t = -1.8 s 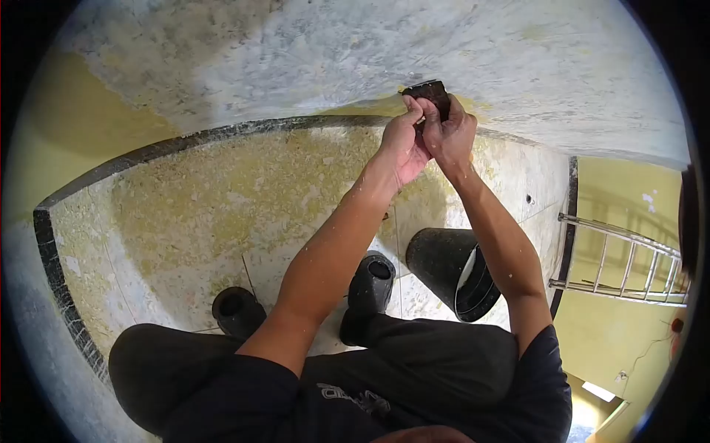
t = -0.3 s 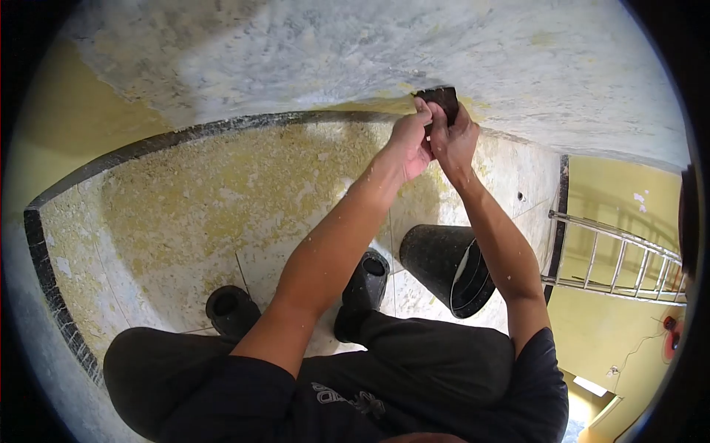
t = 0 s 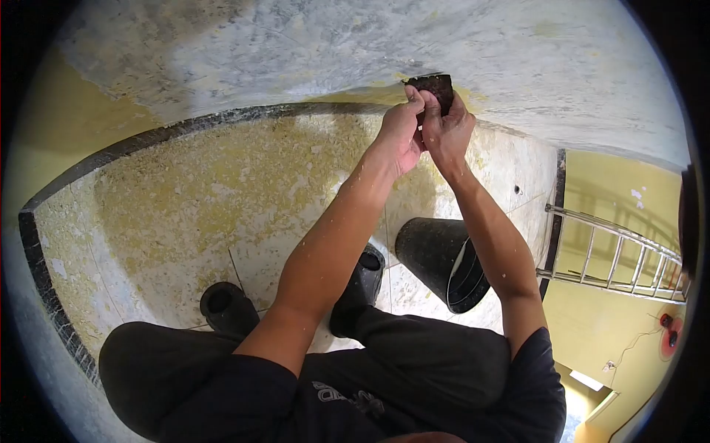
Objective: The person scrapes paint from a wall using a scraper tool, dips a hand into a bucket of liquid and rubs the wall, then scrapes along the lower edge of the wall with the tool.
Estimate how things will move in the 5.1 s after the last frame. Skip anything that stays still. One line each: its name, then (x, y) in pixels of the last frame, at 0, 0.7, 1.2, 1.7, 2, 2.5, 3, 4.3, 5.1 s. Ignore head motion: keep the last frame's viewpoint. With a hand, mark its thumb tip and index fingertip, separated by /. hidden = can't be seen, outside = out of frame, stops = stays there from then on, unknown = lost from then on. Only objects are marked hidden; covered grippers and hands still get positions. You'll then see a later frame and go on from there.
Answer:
dark paint scraper with wooden handle: (432, 97) (426, 91) (429, 97) (431, 94) (427, 90) (410, 99) (409, 100) (404, 98) (431, 98)
left hand: (417, 96)/(430, 101) (412, 90)/(427, 94) (418, 94)/(427, 99) (421, 90)/(432, 97) (411, 83)/(428, 95) (396, 94)/(409, 102) (394, 94)/(408, 104) (392, 99)/(405, 109) (415, 94)/(425, 103)
right hand: (427, 95)/(431, 100) (424, 88)/(429, 93) (422, 92)/(423, 94) (424, 91)/(428, 96) (423, 86)/(428, 92) (408, 94)/(413, 96) (404, 97)/(408, 96) (400, 97)/(406, 106) (423, 91)/(423, 97)

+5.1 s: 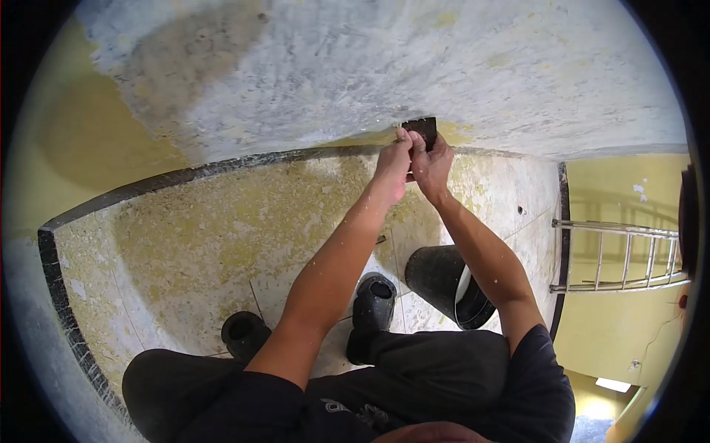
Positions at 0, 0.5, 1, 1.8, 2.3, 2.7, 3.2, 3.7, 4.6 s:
dark paint scraper with wooden handle: (420, 135) (392, 144) (372, 141) (343, 132) (344, 140) (326, 145) (322, 153) (305, 149) (276, 152)
left hand: (406, 133)/(417, 139) (379, 139)/(390, 146) (354, 140)/(369, 146) (322, 132)/(339, 136) (329, 145)/(340, 145) (309, 146)/(331, 153) (308, 151)/(325, 156) (295, 152)/(311, 153) (269, 155)/(286, 155)
right hand: (413, 130)/(413, 135) (384, 138)/(388, 142) (364, 138)/(375, 143) (334, 134)/(346, 136) (337, 143)/(349, 143) (325, 155)/(333, 152) (322, 159)/(333, 159) (302, 156)/(315, 154) (273, 160)/(284, 154)

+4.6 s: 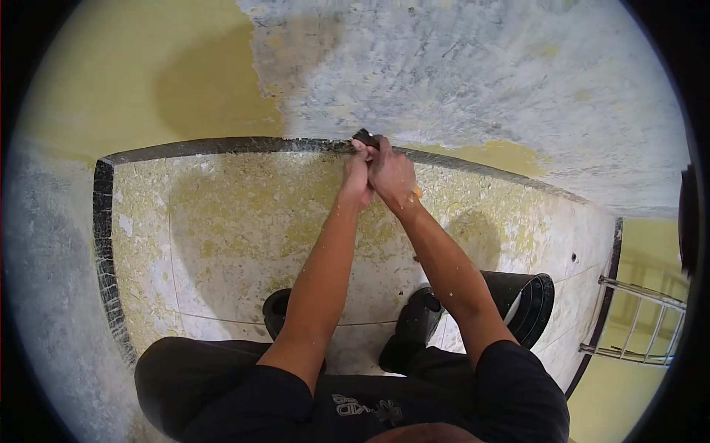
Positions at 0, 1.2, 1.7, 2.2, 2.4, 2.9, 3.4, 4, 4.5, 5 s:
dark paint scraper with wooden handle: (369, 143) (438, 156) (446, 159) (442, 159) (415, 154) (439, 162) (436, 162) (438, 161) (422, 154) (411, 151)
left hand: (361, 145)/(378, 148) (431, 158)/(443, 162) (441, 161)/(452, 165) (438, 162)/(449, 168) (420, 157)/(433, 158) (430, 162)/(443, 168) (424, 158)/(438, 167) (427, 162)/(439, 169) (415, 158)/(427, 161) (411, 156)/(426, 159)
right hand: (367, 149)/(377, 146) (436, 156)/(449, 162) (444, 165)/(455, 169) (441, 165)/(451, 170) (417, 160)/(427, 160) (436, 165)/(448, 169) (434, 165)/(443, 169) (434, 167)/(444, 171) (421, 158)/(431, 162) (408, 155)/(422, 156)

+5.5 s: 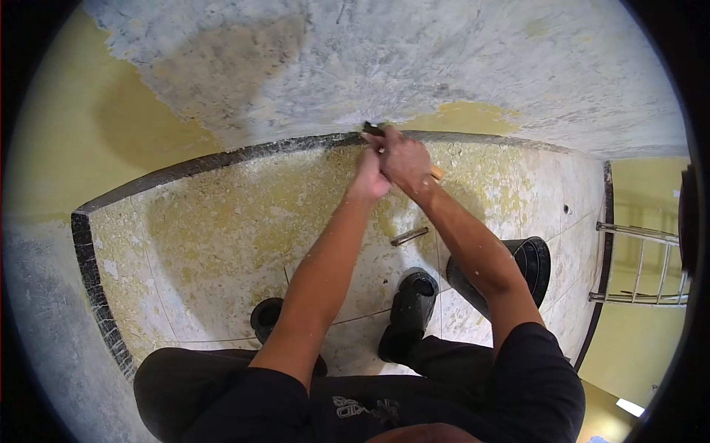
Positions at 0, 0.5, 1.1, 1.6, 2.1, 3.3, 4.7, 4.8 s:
dark paint scraper with wooden handle: (377, 134) (401, 136) (388, 141) (399, 141) (379, 134) (368, 137) (570, 259) (544, 287)
left hand: (381, 137)/(398, 136) (395, 139)/(409, 143) (372, 139)/(386, 142) (383, 136)/(399, 144) (367, 137)/(383, 141) (359, 144)/(372, 142) (523, 180)/(522, 175) (506, 196)/(503, 191)
right hand: (372, 139)/(387, 138) (403, 141)/(415, 143) (383, 140)/(394, 139) (394, 140)/(398, 142) (377, 140)/(386, 134) (366, 142)/(374, 141) (579, 269)/(577, 269) (552, 298)/(547, 297)

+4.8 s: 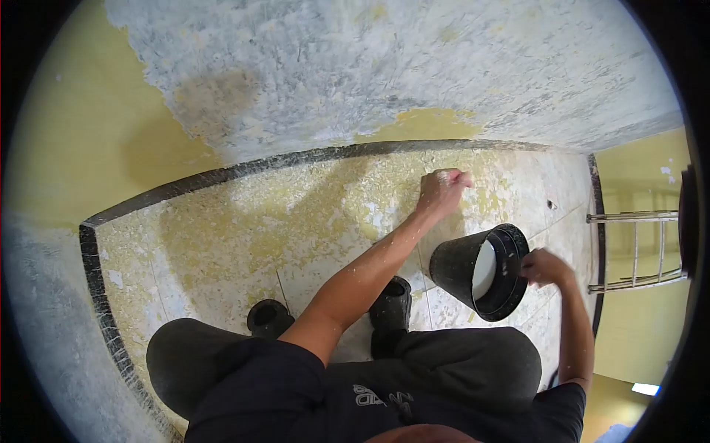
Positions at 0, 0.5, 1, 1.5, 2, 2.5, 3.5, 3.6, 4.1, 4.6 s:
dark paint scraper with wooden handle: (519, 267) (491, 264) (474, 141) (371, 140) (361, 147) (351, 147) (359, 152) (358, 149) (343, 148) (354, 154)
left hand: (466, 186)/(464, 182) (333, 140)/(335, 147) (383, 138)/(389, 146) (356, 143)/(376, 141) (353, 150)/(366, 148) (341, 154)/(356, 149) (350, 154)/(364, 157) (349, 150)/(361, 153) (341, 153)/(353, 149) (347, 154)/(358, 155)
right hand: (529, 276)/(525, 277) (497, 270)/(495, 268) (477, 154)/(481, 152) (366, 144)/(375, 145) (357, 147)/(369, 146) (346, 146)/(357, 147) (357, 151)/(366, 157) (355, 148)/(365, 154) (346, 149)/(354, 151) (353, 152)/(361, 157)

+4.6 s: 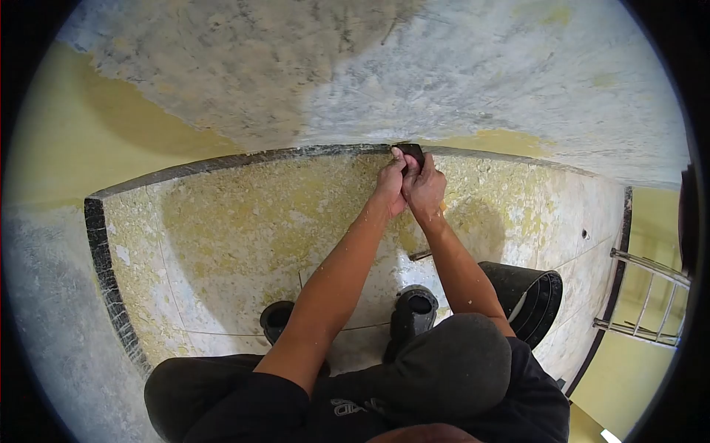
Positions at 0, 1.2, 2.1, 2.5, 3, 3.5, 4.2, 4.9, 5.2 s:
dark paint scraper with wooden handle: (410, 156) (413, 155) (405, 155) (402, 156) stops
left hand: (401, 154)/(414, 158) (398, 148)/(413, 152) (390, 149)/(403, 152) (392, 154)/(404, 157) (384, 152)/(394, 154) (386, 153)/(399, 156) (386, 156)/(397, 158) (386, 154)/(399, 156) (383, 152)/(393, 158)
right hand: (411, 155)/(418, 163) (412, 154)/(420, 157) (404, 157)/(413, 159) (400, 156)/(409, 162) (393, 156)/(402, 156) (396, 155)/(406, 156) (397, 157)/(404, 157) (399, 158)/(407, 158) (395, 154)/(398, 157)

